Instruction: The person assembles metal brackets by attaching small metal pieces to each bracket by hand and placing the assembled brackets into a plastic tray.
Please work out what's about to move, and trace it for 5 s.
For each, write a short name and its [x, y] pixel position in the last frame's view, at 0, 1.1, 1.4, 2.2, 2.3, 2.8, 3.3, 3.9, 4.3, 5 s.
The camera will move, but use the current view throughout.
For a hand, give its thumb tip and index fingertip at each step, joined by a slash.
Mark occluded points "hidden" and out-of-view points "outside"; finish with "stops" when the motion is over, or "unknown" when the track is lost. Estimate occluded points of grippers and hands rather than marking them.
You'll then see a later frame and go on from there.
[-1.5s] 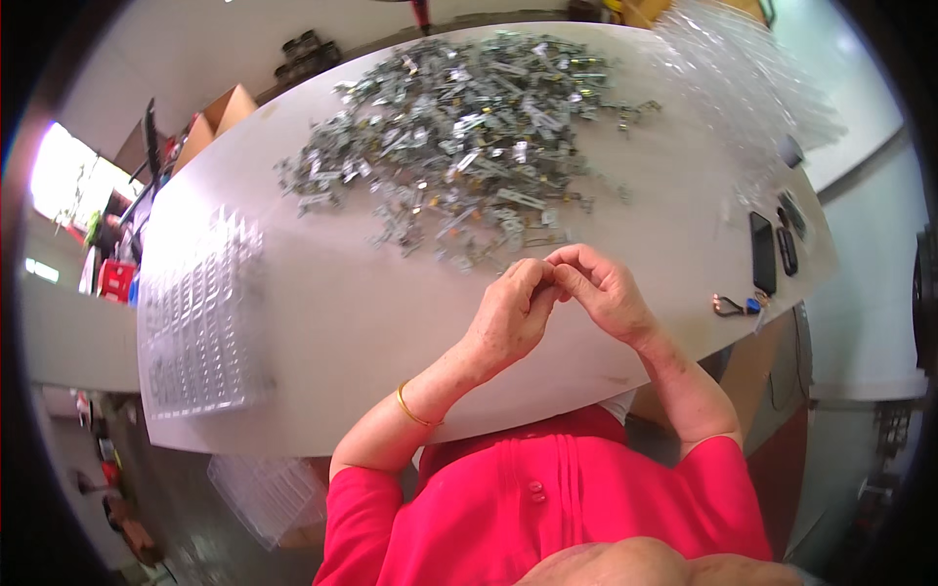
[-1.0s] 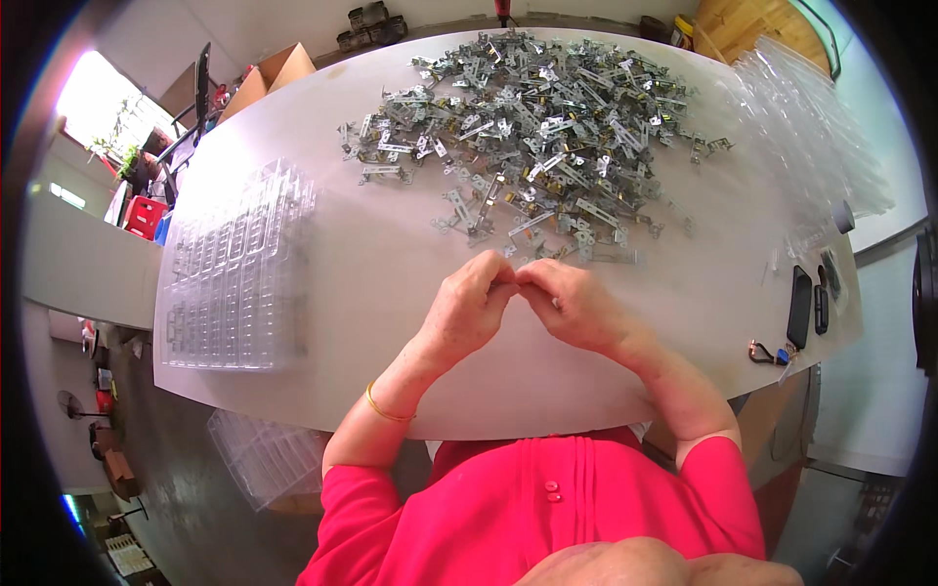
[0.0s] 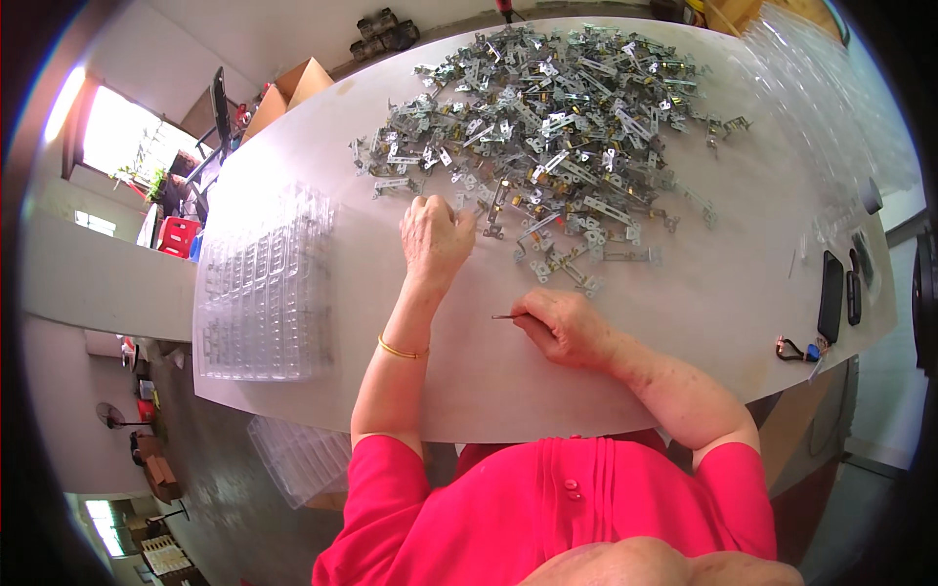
thin metal pin: [506, 316] [563, 259] [561, 263] [553, 257] [555, 257] [549, 263] [547, 264] [576, 248] [552, 260] [550, 262]
silver metal bracket: [465, 205] [536, 236] [539, 231] [530, 230] [535, 230] [537, 230] [537, 231] [557, 262] [539, 254] [537, 256]
left hand: [462, 213]/[448, 222] [538, 264]/[542, 274] [546, 262]/[544, 275] [509, 246]/[532, 262] [513, 246]/[536, 262] [518, 251]/[538, 267] [533, 265]/[535, 271] [542, 275]/[544, 280] [513, 249]/[535, 268] [529, 268]/[536, 282]
right hand: [523, 322]/[522, 316] [569, 278]/[563, 268] [567, 283]/[560, 275] [565, 274]/[558, 268] [567, 275]/[560, 269] [562, 279]/[557, 276] [557, 279]/[557, 255] [574, 261]/[577, 260] [561, 277]/[562, 277] [562, 270]/[558, 267]

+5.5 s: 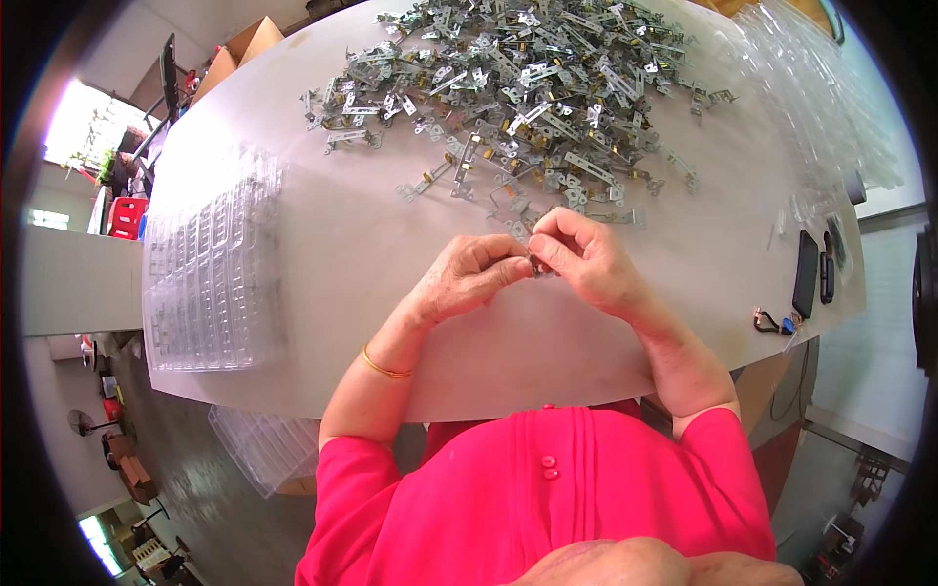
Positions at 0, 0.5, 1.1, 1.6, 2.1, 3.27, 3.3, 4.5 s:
thin metal pin: [531, 240] [546, 218] [564, 191] [525, 229] [522, 227] [553, 207] [556, 204] [514, 220]
silver metal bracket: [531, 255] [522, 244] [513, 216] [495, 237] [503, 219] [525, 229] [521, 225] [526, 239]
left hand: [529, 261]/[526, 266] [507, 228]/[516, 254] [491, 229]/[514, 194] [489, 217]/[504, 242] [497, 225]/[495, 241] [527, 246]/[504, 256] [525, 240]/[502, 256] [519, 247]/[505, 254]
right hand: [535, 241]/[535, 248] [532, 255]/[536, 250] [570, 202]/[557, 206] [534, 244]/[534, 244] [530, 244]/[534, 242] [552, 221]/[556, 217] [557, 218]/[560, 214] [543, 226]/[526, 224]

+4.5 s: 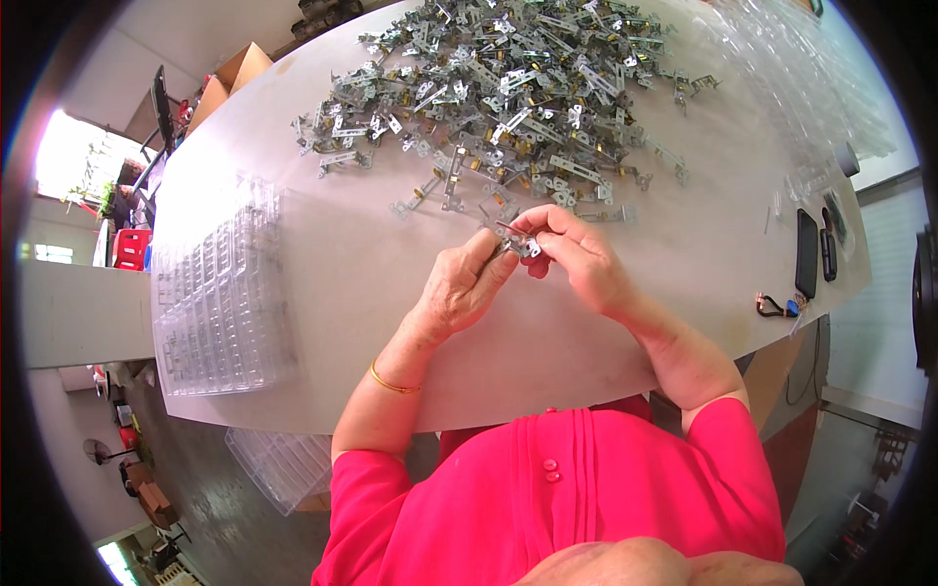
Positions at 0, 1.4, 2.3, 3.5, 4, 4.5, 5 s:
thin metal pin: [506, 227] [525, 213] [533, 202] [495, 281] [415, 358] [407, 367] [405, 367]
silver metal bracket: [519, 245] [503, 218] [471, 222] [397, 273] [147, 285] [172, 276] [172, 276]
left hand: [513, 253]/[500, 261] [502, 240]/[502, 231] [443, 240]/[450, 257] [391, 290]/[380, 287] [151, 297]/[153, 303] [172, 281]/[170, 289] [179, 279]/[176, 286]
right hand: [535, 231]/[518, 230] [538, 226]/[539, 217] [545, 215]/[550, 220] [508, 287]/[514, 284] [425, 355]/[427, 351] [420, 367]/[417, 363] [417, 368]/[415, 362]

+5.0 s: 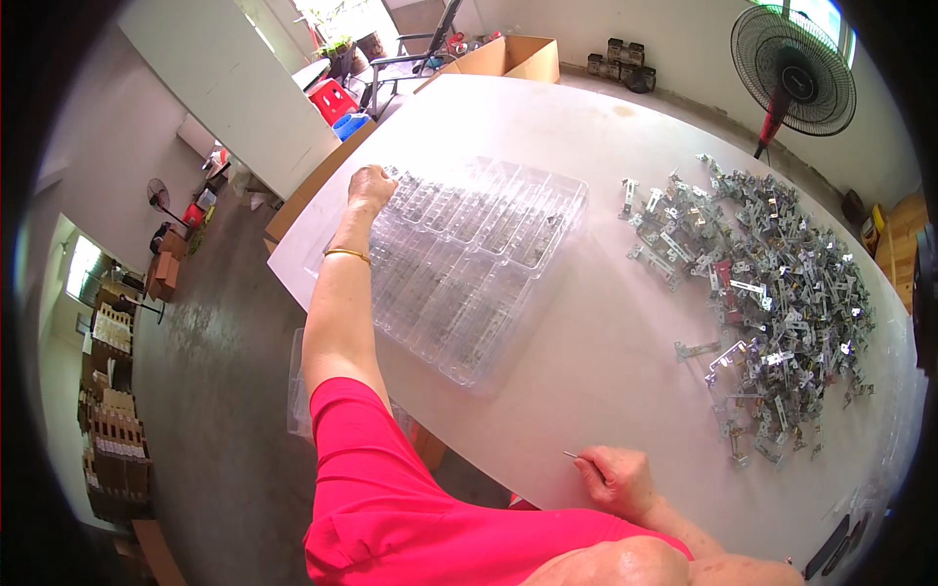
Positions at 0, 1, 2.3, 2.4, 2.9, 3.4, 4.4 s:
thin metal pin: [572, 456] [588, 495] [604, 504] [604, 503] [608, 506] [608, 505] [725, 487]
silver metal bracket: hidden [729, 421] [744, 435] [721, 431] [675, 439] [689, 450] [689, 450]
left hand: [397, 183]/[386, 184] [692, 415]/[696, 410] [742, 421]/[743, 417] [727, 410]/[728, 408] [699, 411]/[691, 405] outside outside
right hand: [580, 464]/[584, 460] [591, 498]/[596, 493] [604, 509]/[611, 503] [603, 508]/[609, 501] [605, 509]/[615, 505] [607, 509]/[615, 506] [718, 494]/[728, 490]

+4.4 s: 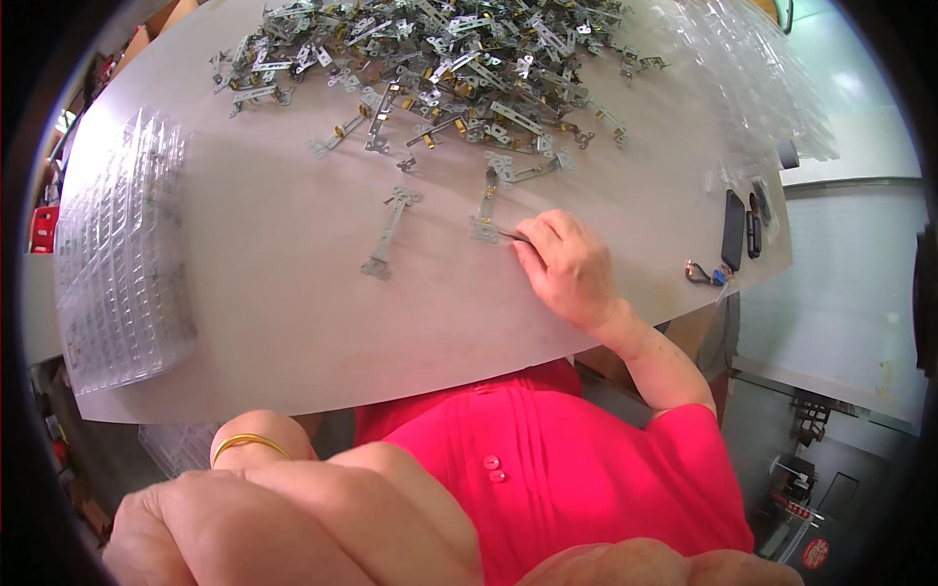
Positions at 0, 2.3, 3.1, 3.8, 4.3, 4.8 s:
thin metal pin: [511, 236] [527, 228] [527, 228] [517, 226] [529, 225] [547, 212]
silver metal bracket: [390, 233] [390, 233] [390, 233] [393, 211] [494, 271] [473, 212]
right hand: [521, 247]/[528, 236] [635, 221]/[639, 153] [534, 207]/[532, 196] [532, 226]/[541, 225] [542, 231]/[547, 227] [549, 220]/[551, 217]

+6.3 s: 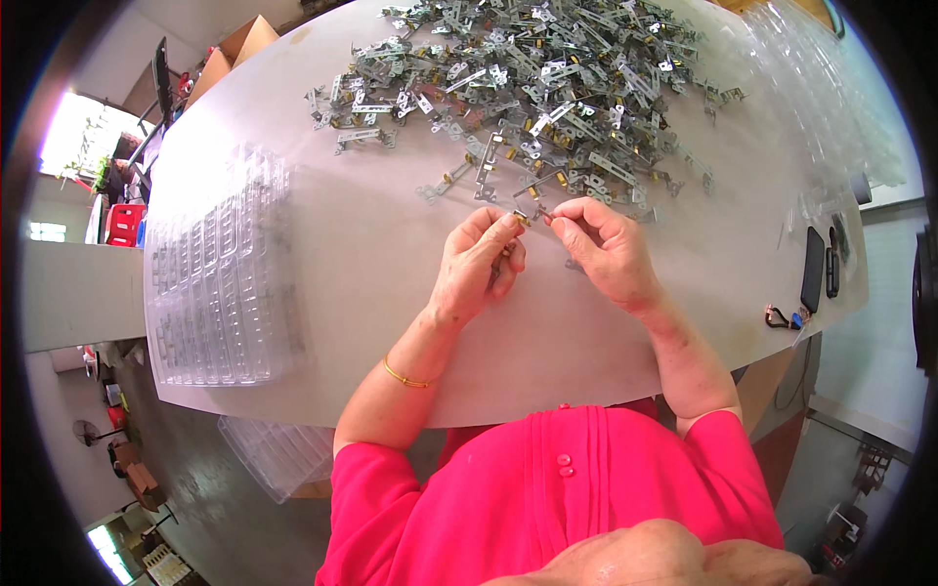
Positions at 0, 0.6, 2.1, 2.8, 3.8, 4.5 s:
thin metal pin: [545, 212] [551, 223] [556, 222] [585, 207] [588, 201] [551, 233]
silver metal bracket: [516, 229] [529, 235] [535, 234] [564, 261] [518, 243] [524, 235]
left hand: [507, 214]/[517, 231] [529, 238]/[527, 240] [523, 230]/[527, 241] [547, 250]/[548, 266] [506, 228]/[529, 223] [520, 231]/[532, 249]
right hand: [558, 225]/[554, 222] [556, 237]/[551, 229] [563, 230]/[556, 230] [579, 222]/[581, 227] [584, 218]/[579, 218] [558, 246]/[563, 249]

